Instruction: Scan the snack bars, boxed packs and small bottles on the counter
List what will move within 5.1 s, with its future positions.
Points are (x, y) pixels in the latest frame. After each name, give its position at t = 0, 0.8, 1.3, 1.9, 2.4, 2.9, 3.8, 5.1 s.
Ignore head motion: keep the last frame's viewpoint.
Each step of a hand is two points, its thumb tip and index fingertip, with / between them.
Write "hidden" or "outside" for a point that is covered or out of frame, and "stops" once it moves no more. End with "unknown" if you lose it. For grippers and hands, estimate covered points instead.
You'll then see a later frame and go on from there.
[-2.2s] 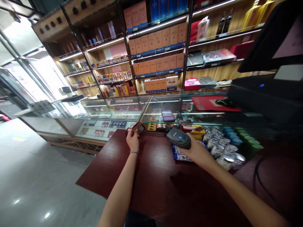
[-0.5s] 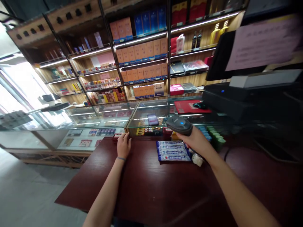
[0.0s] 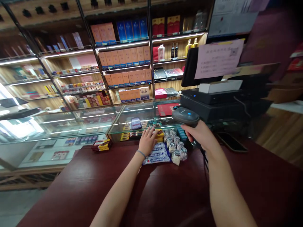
black handheld barcode scanner: (186, 117) (186, 115) (150, 133) (137, 153) (138, 149) (138, 147) hidden (186, 117)
red and yellow snack pack: (158, 132) (153, 134) (122, 142) (120, 143) (121, 143) (103, 140) stops
left hand: (156, 140)/(158, 131) (148, 139)/(152, 134) (118, 145)/(115, 145) (116, 146)/(114, 146) (116, 145)/(115, 146) (99, 145)/(101, 140) (107, 151)/(108, 142) (161, 140)/(163, 132)
right hand: (180, 126)/(186, 129) (179, 124)/(186, 129) (147, 141)/(149, 133) (139, 161)/(139, 151) (140, 158)/(140, 150) (140, 156)/(140, 149) unknown

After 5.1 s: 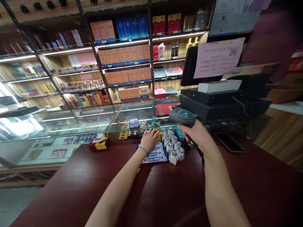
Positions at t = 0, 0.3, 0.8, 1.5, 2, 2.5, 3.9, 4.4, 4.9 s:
black handheld barcode scanner: (183, 117) (184, 116) (177, 117) (135, 146) (135, 150) (136, 146) (140, 138) (164, 124) (184, 117)
red and yellow snack pack: (156, 131) (155, 132) (140, 133) (120, 142) (120, 143) (120, 140) (101, 140) (98, 140) (98, 140)
left hand: (158, 139)/(161, 132) (157, 138)/(160, 134) (136, 138)/(136, 135) (116, 144)/(114, 143) (116, 144)/(114, 143) (115, 142)/(114, 142) (105, 148)/(102, 141) (117, 138)/(116, 133) (155, 140)/(157, 131)
right hand: (177, 125)/(182, 124) (178, 124)/(183, 125) (170, 126)/(175, 127) (137, 154)/(138, 144) (137, 159)/(138, 150) (138, 155)/(139, 147) (140, 147)/(141, 135) (160, 132)/(162, 128) (178, 126)/(185, 128)

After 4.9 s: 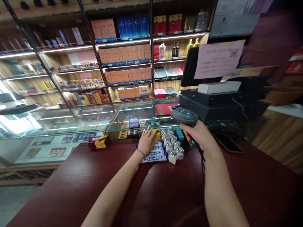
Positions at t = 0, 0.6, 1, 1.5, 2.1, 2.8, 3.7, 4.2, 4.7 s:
black handheld barcode scanner: (185, 117) (185, 116) (180, 116) (152, 129) (134, 151) (137, 144) (139, 141) (139, 141) (157, 127)
red and yellow snack pack: (156, 131) (154, 132) (133, 136) (115, 141) (114, 142) (111, 140) (97, 139) (97, 138) (92, 138)
left hand: (155, 139)/(157, 131) (154, 138)/(158, 136) (132, 139)/(129, 136) (114, 143)/(111, 143) (113, 144)/(111, 143) (111, 142)/(109, 143) (98, 144)/(101, 143) (105, 148)/(104, 139) (109, 138)/(109, 134)
right hand: (179, 125)/(185, 128) (179, 125)/(186, 129) (173, 125)/(180, 128) (148, 136)/(151, 131) (136, 159)/(135, 149) (138, 153)/(138, 144) (138, 150)/(139, 138) (139, 150)/(139, 139) (156, 134)/(157, 128)

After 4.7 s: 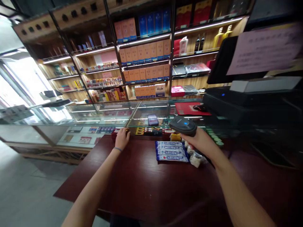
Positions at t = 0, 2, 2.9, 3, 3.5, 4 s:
black handheld barcode scanner: (183, 125) hidden (156, 145) (156, 144) (160, 138) (162, 136)
red and yellow snack pack: (173, 133) (137, 136) (136, 136) (136, 136) (133, 132) (120, 131)
left hand: (130, 132)/(130, 129) (138, 137)/(135, 137) (136, 137)/(134, 137) (136, 137)/(133, 137) (132, 135)/(132, 131) (119, 135)/(122, 133)

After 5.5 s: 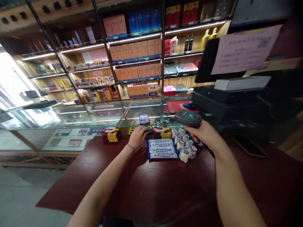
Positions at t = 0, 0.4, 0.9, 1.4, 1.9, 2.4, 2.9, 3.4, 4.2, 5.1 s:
black handheld barcode scanner: (187, 119) (205, 114) (206, 113) (186, 116) (147, 140) (145, 146) (147, 140) (151, 135) (153, 134) (194, 117)
red and yellow snack pack: (163, 129) (163, 129) (164, 130) (137, 133) (125, 136) (126, 136) (126, 135) (111, 127) (113, 130) (110, 130)
left hand: (147, 133)/(149, 129) (165, 137)/(168, 130) (163, 135)/(167, 132) (137, 135)/(134, 134) (126, 138)/(123, 137) (126, 138)/(123, 137) (124, 137)/(123, 138) (108, 130)/(109, 127) (115, 138)/(115, 132) (151, 133)/(150, 128)

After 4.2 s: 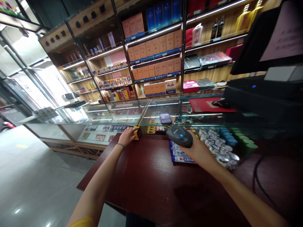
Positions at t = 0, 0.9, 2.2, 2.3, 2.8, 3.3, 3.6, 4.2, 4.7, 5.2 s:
black handheld barcode scanner: (179, 136) (242, 118) (223, 128) (209, 135) (179, 158) (183, 153) (185, 152) (188, 151) (191, 150) hidden
red and yellow snack pack: (188, 132) (188, 132) (157, 132) (154, 134) (149, 137) (149, 135) (135, 128) stops
left hand: (136, 137)/(136, 131) (175, 134)/(175, 128) (156, 135)/(155, 135) (154, 137)/(151, 138) (150, 139)/(148, 139) (148, 138)/(146, 140) (134, 131)/(134, 130) (130, 133)/(133, 131) (133, 135)/(134, 129) (175, 150)/(176, 143)
right hand: (179, 145)/(181, 131) (234, 129)/(243, 133) (211, 137)/(216, 128) (202, 144)/(206, 132) (181, 168)/(178, 156) (183, 162)/(183, 152) (184, 161)/(184, 149) (186, 158)/(186, 149) (188, 156)/(189, 145) unknown

